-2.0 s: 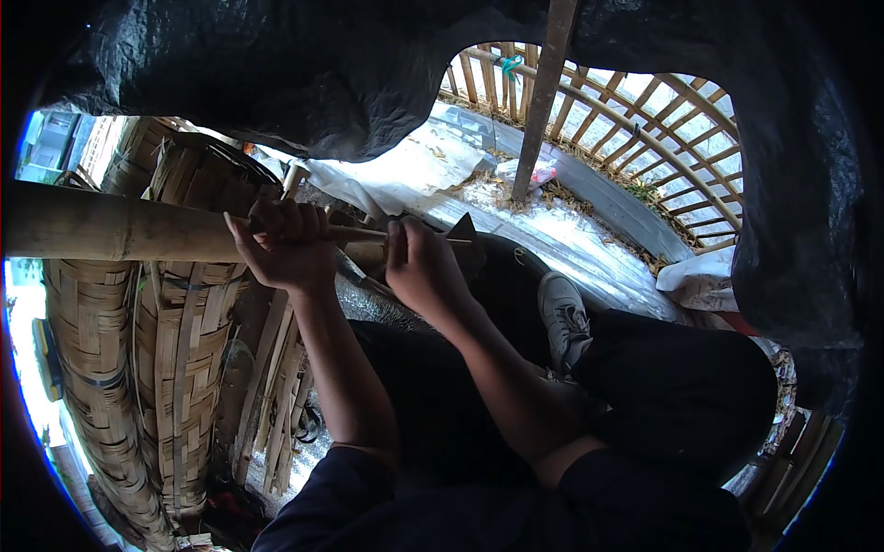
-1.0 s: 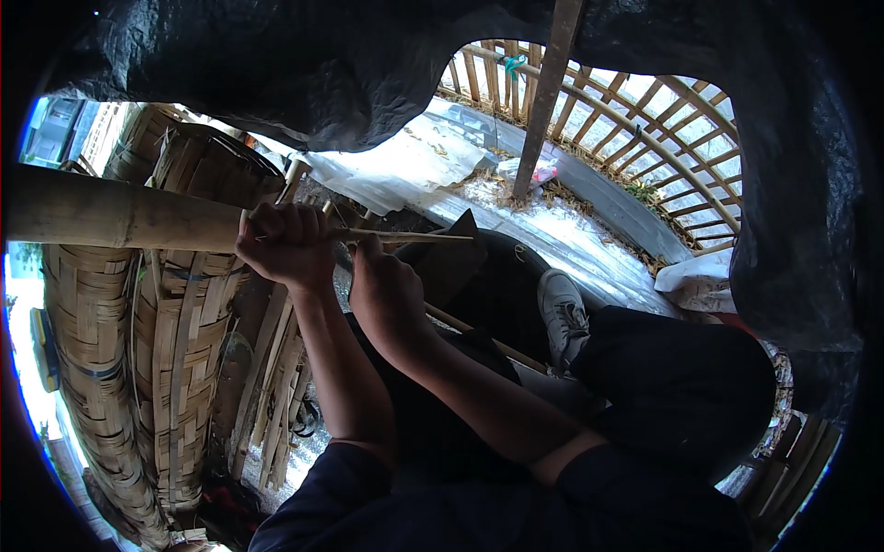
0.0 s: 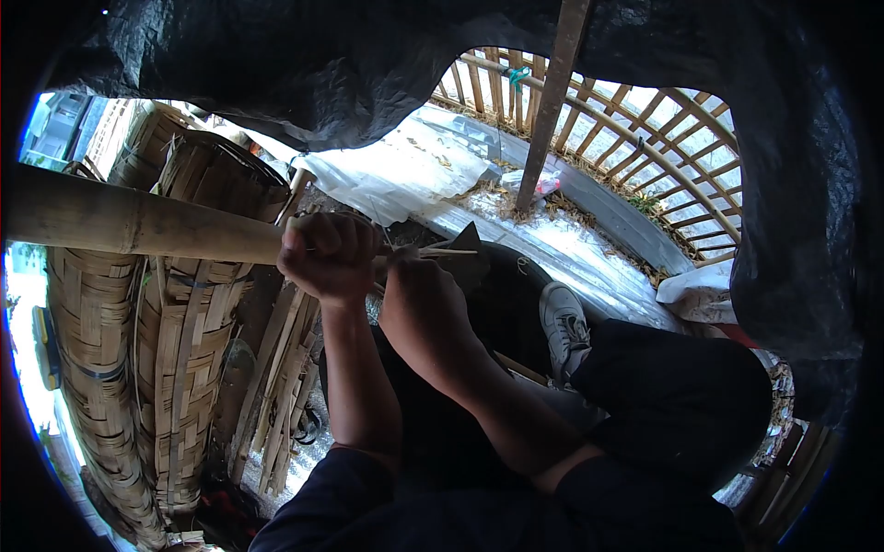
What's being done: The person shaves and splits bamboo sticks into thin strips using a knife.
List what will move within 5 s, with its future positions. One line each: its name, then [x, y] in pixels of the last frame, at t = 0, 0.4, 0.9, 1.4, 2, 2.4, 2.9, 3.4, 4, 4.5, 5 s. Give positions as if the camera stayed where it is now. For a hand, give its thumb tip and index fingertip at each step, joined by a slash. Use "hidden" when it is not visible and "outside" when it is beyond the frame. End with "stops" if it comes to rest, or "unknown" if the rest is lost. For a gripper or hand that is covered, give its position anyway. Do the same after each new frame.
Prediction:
knife with blue handle: [392, 247] [399, 263] [396, 245] [404, 266] [383, 261] [383, 246] [400, 241] [402, 252] [415, 242] [384, 243] [390, 258]
left hand: [283, 232]/[320, 260] [267, 225]/[304, 252] [286, 232]/[325, 259] [274, 220]/[312, 255] [269, 221]/[300, 250] [266, 225]/[296, 251] [285, 222]/[316, 254] [277, 224]/[310, 255] [271, 229]/[312, 254] [254, 228]/[287, 251] [248, 221]/[285, 243]
right hand: [399, 284]/[405, 277] [399, 303]/[405, 294] [408, 286]/[414, 286] [416, 304]/[422, 307] [390, 299]/[400, 295] [395, 281]/[400, 277] [408, 279]/[411, 276] [407, 292]/[412, 293] [416, 271]/[419, 272] [392, 277]/[398, 267] [398, 295]/[403, 290]

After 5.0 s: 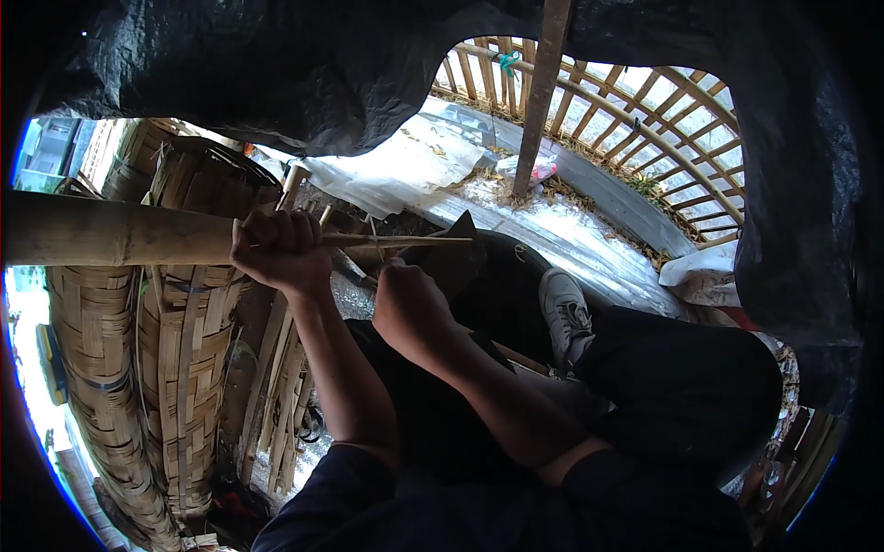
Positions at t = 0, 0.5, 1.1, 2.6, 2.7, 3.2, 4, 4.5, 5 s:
thin flat bamboo stick: [352, 240] [357, 241] [358, 238] [340, 235] [341, 234] [353, 241] [365, 236] [378, 245] [379, 237]
knife with blue handle: [378, 253] [396, 255] [396, 245] [478, 258] [464, 279] [499, 233] [392, 236] [424, 233] [454, 249]
left hand: [231, 226]/[269, 245] [238, 224]/[275, 245] [237, 223]/[270, 244] [193, 259]/[221, 274] [193, 258]/[221, 273] [234, 223]/[262, 243] [257, 231]/[300, 251] [270, 240]/[316, 261] [260, 234]/[311, 255]
right hand: [388, 290]/[394, 285] [399, 285]/[403, 279] [400, 287]/[403, 280] [485, 257]/[485, 269] [472, 271]/[478, 278] [498, 229]/[494, 241] [402, 233]/[411, 259] [444, 235]/[447, 255] [455, 252]/[461, 267]

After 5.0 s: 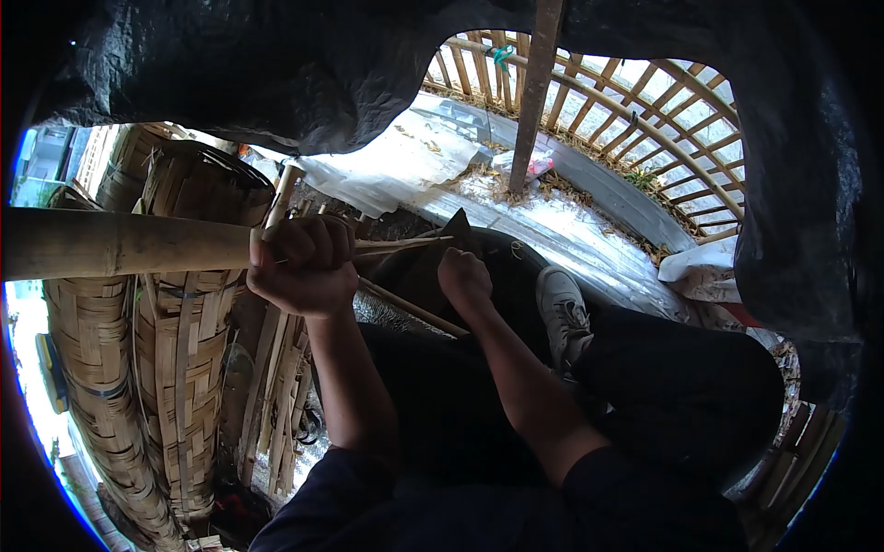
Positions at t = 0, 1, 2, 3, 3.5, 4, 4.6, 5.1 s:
thin flat bamboo stick: [362, 244] [328, 253] [331, 254] [330, 251] [331, 248] [321, 244] stops
knife with blue handle: [447, 248] [417, 238] [420, 238] [460, 251] [444, 238] [337, 243] [369, 244] [355, 235]
left hand: [240, 245]/[294, 265] [202, 252]/[231, 274] [197, 256]/[230, 277] [198, 251]/[229, 271] stops
right hand: [448, 252]/[455, 267] [404, 240]/[410, 262] [405, 237]/[411, 257] [459, 246]/[463, 262] [455, 235]/[456, 255] [339, 249]/[350, 277] [376, 243]/[383, 272] [366, 239]/[368, 271]

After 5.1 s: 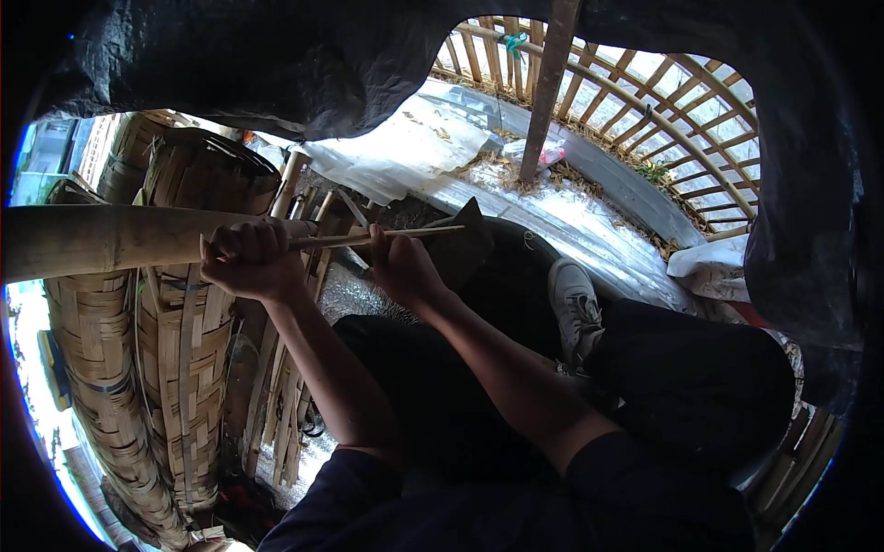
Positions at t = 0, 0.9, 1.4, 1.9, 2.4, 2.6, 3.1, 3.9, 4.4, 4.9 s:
thin flat bamboo stick: [334, 240] [333, 241] [335, 239] [334, 240] [340, 238] [337, 240] [333, 224] [284, 223] [340, 204] [453, 131]
knife with blue handle: [366, 225] [405, 226] [388, 233] [433, 228] [436, 228] [447, 229] [444, 208] [350, 166] [392, 181] [459, 126]
left hand: [201, 239]/[233, 259] [201, 238]/[237, 258] [204, 247]/[243, 264] [202, 241]/[238, 260] [207, 233]/[245, 256] [205, 240]/[239, 261] [206, 222]/[252, 230] [243, 202]/[234, 172] [302, 194]/[271, 148] [345, 253]/[262, 182]
right hand: [378, 229]/[379, 262] [406, 224]/[411, 257] [392, 233]/[400, 268] [431, 235]/[435, 262] [439, 222]/[441, 249] [447, 227]/[449, 251] [437, 210]/[444, 234] [361, 191]/[397, 165] [377, 218]/[382, 190] [442, 148]/[450, 154]

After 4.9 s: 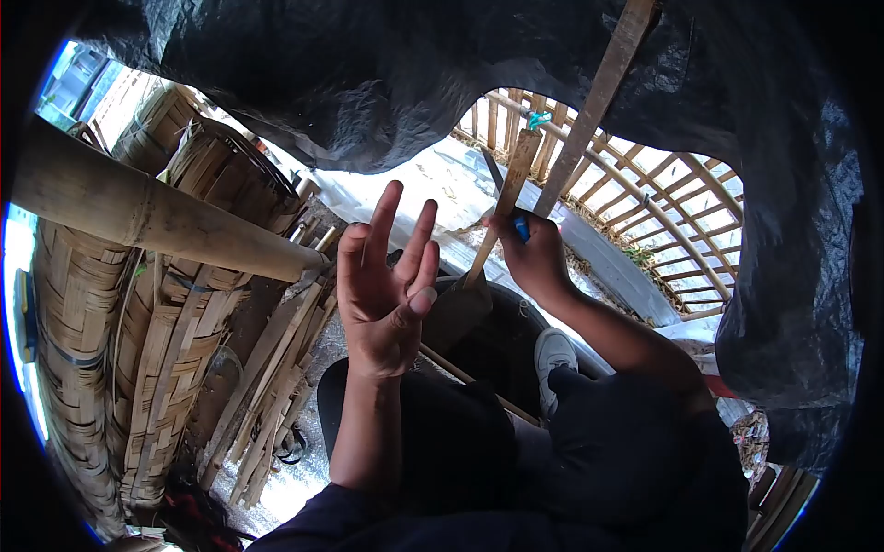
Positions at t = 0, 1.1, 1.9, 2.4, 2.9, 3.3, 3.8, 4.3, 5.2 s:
thin flat bamboo stick: [503, 207] [490, 220] [455, 250] [396, 292] [414, 281] [506, 311] [482, 317] [373, 359] [391, 331]
knife with blue handle: [508, 204] [496, 215] [473, 251] [485, 223] [490, 272] [524, 223] [485, 209] [422, 170] [440, 192]
left hand: [437, 301]/[367, 218] [432, 311]/[373, 205] [396, 268]/[338, 203] [388, 291]/[365, 281] [374, 281]/[379, 287] [448, 292]/[444, 295] [434, 270]/[386, 270] [349, 308]/[273, 281] [362, 310]/[305, 288]
right hand: [493, 221]/[493, 225] [481, 234]/[485, 237] [454, 267]/[459, 263] [476, 245]/[484, 244] [489, 280]/[493, 293] [496, 265]/[488, 242] [460, 252]/[458, 235] [388, 233]/[410, 232] [406, 238]/[427, 243]

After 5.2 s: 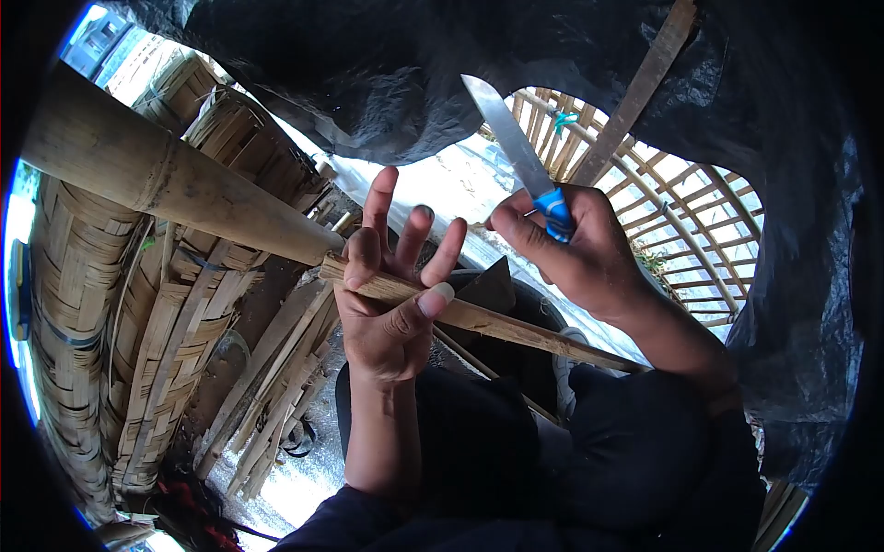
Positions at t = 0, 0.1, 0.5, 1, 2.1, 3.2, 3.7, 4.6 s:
thin flat bamboo stick: [479, 319] [489, 320] [500, 322] [497, 322] [497, 319] stops
knife with blue handle: [532, 175] [524, 188] [526, 194] [523, 197] [515, 199] [509, 206] [505, 208] [500, 214]
left hand: [443, 296]/[379, 267] [461, 288]/[394, 255] [468, 289]/[404, 292] [466, 286]/[407, 296] [467, 280]/[418, 263] [457, 274]/[405, 284] [463, 272]/[403, 250] [464, 273]/[408, 268]
right hand: [499, 220]/[506, 228] [489, 248]/[496, 253] [497, 242]/[494, 266] [499, 246]/[489, 271] [491, 251]/[485, 265] [495, 266]/[491, 260] [486, 271]/[480, 263] [483, 265]/[482, 252]

